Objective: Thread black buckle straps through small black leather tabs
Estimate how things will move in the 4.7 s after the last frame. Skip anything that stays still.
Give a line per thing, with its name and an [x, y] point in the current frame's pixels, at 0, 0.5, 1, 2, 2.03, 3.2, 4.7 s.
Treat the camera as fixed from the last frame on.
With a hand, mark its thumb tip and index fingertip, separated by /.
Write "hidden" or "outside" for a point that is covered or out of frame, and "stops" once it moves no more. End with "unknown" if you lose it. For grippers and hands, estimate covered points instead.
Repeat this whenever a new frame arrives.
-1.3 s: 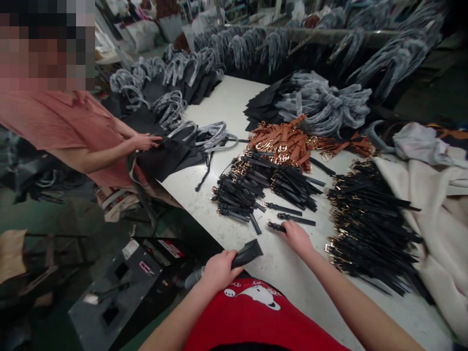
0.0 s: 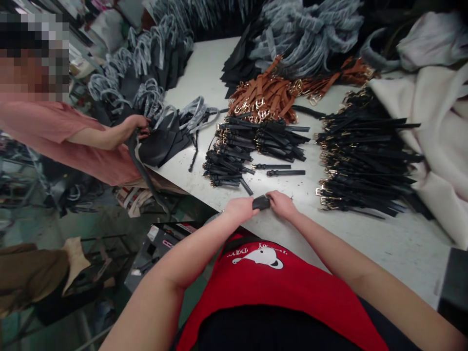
flat black nozzle tool on a hose: [260, 203] [250, 205] [245, 208] [245, 217] [245, 217] [252, 215] [255, 227]
black strap with gold buckle: [273, 198] [271, 200] [271, 200] [272, 202] [272, 203] [277, 211] [277, 221]
left hand: [257, 212]/[248, 206] [251, 213]/[242, 207] [246, 214]/[237, 210] [242, 228]/[234, 223] [243, 228]/[234, 223] [253, 222]/[243, 216] [254, 239]/[244, 231]
right hand: [270, 200]/[266, 196] [271, 200]/[266, 197] [271, 200]/[266, 199] [269, 203]/[268, 201] [270, 205]/[269, 202] [277, 212]/[275, 209] [278, 222]/[277, 220]

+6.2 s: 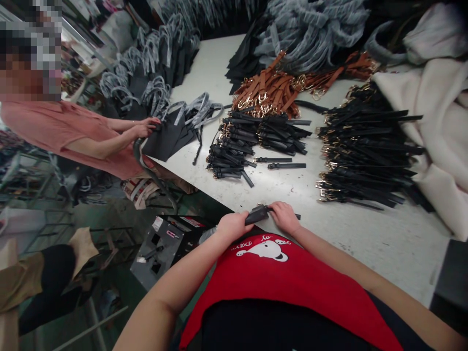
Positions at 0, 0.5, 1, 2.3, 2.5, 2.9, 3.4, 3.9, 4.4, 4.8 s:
flat black nozzle tool on a hose: [255, 215] [255, 213] [246, 202] [245, 200] [243, 203] [242, 209] [243, 211] [241, 210] [234, 208] [235, 207]
black strap with gold buckle: [287, 166] [287, 166] [287, 166] [282, 193] [281, 193] [281, 195] [280, 194] [279, 194] [281, 196] [274, 195]
left hand: [254, 225]/[246, 219] [253, 224]/[245, 218] [247, 213]/[240, 207] [242, 211]/[237, 203] [240, 216]/[236, 207] [240, 222]/[235, 213] [242, 224]/[236, 214] [239, 223]/[234, 214] [231, 220]/[227, 212] [233, 219]/[228, 211]
right hand: [271, 213]/[269, 209] [272, 212]/[270, 208] [277, 212]/[274, 207] [276, 196]/[272, 192] [276, 198]/[272, 192] [268, 196]/[266, 193] [266, 197]/[266, 195] [261, 195]/[266, 194] [262, 198]/[267, 196] [255, 197]/[254, 196]

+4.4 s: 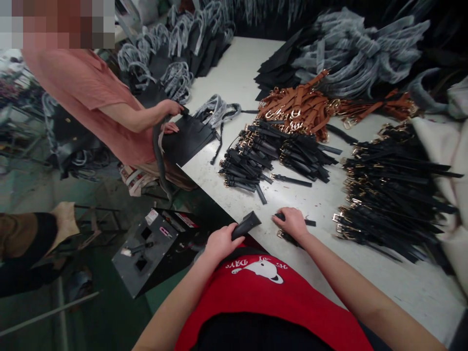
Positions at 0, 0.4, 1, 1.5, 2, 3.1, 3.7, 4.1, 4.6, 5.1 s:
flat black nozzle tool on a hose: [246, 224] [247, 224] [279, 219] [280, 216] [264, 216] [274, 211] [273, 221] [282, 216] [281, 214] [251, 219]
black strap with gold buckle: [294, 219] [287, 217] [296, 216] [294, 215] [289, 215] [289, 214] [292, 219] [293, 219] [295, 220] [297, 230]
left hand: [242, 239]/[237, 226] [245, 238]/[238, 226] [278, 231]/[268, 221] [280, 224]/[268, 216] [265, 225]/[254, 217] [275, 219]/[263, 211] [276, 232]/[262, 222] [285, 227]/[274, 217] [280, 221]/[266, 212] [248, 230]/[239, 220]
right hand: [274, 218]/[279, 216] [268, 215]/[267, 213] [294, 216]/[290, 214] [294, 215]/[290, 213] [293, 215]/[290, 211] [292, 218]/[286, 209] [298, 220]/[293, 217] [298, 221]/[293, 217] [299, 220]/[293, 217] [304, 225]/[300, 223]

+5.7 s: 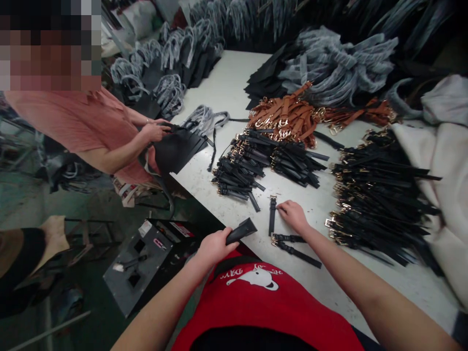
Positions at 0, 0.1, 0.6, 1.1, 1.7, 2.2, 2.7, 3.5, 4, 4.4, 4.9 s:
flat black nozzle tool on a hose: [241, 231] [243, 229] [253, 225] [256, 232] [276, 213] [281, 213] [265, 217] [276, 213] [288, 211] [274, 211] [258, 225]
black strap with gold buckle: [272, 215] [272, 221] [273, 207] [291, 214] [291, 213] [292, 213] [291, 213] [292, 212] [295, 212] [294, 211] [291, 214]
left hand: [238, 244]/[233, 235] [240, 243]/[235, 234] [249, 238]/[242, 229] [254, 245]/[246, 236] [279, 221]/[266, 213] [282, 220]/[272, 211] [266, 225]/[254, 216] [277, 222]/[265, 213] [286, 218]/[274, 208] [272, 220]/[261, 213] [254, 236]/[248, 227]
right hand: [280, 208]/[278, 207] [284, 216]/[281, 214] [273, 205]/[271, 202] [286, 218]/[282, 211] [287, 219]/[284, 212] [291, 218]/[285, 212] [291, 217]/[285, 211] [291, 217]/[285, 211] [292, 216]/[286, 210] [293, 215]/[287, 209] [289, 216]/[288, 213]

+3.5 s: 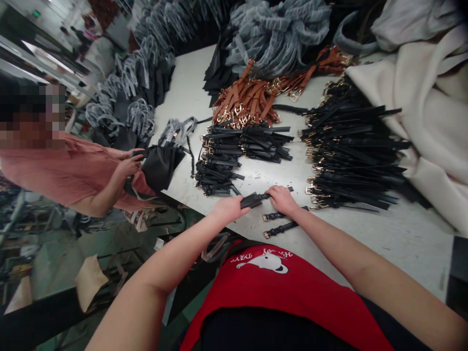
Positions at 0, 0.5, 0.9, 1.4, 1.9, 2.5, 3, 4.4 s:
flat black nozzle tool on a hose: [250, 201] [260, 195] [250, 199] [239, 216] [253, 207] [258, 202] [261, 200] [249, 207]
left hand: [251, 209]/[242, 203] [258, 203]/[249, 197] [249, 208]/[240, 204] [236, 228]/[231, 221] [255, 216]/[245, 209] [260, 208]/[251, 201] [261, 207]/[252, 201] [248, 216]/[242, 210]

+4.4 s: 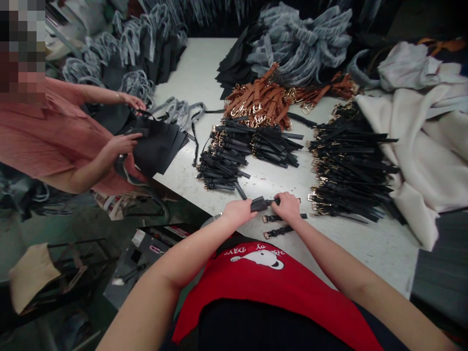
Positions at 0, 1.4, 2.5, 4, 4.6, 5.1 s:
flat black nozzle tool on a hose: [257, 205] [276, 202] [247, 211] [249, 225] [248, 227] [263, 217]
black strap with gold buckle: [280, 201] [286, 202] [281, 209] [277, 218] [277, 218] [279, 211]
left hand: [257, 213]/[249, 207] [274, 209]/[263, 202] [246, 220]/[235, 215] [249, 237]/[238, 231] [250, 239]/[238, 232] [266, 228]/[253, 220]
right hand: [274, 202]/[276, 199] [279, 204]/[276, 200] [279, 211]/[276, 207] [273, 221]/[273, 217] [273, 220]/[270, 217] [276, 214]/[272, 210]

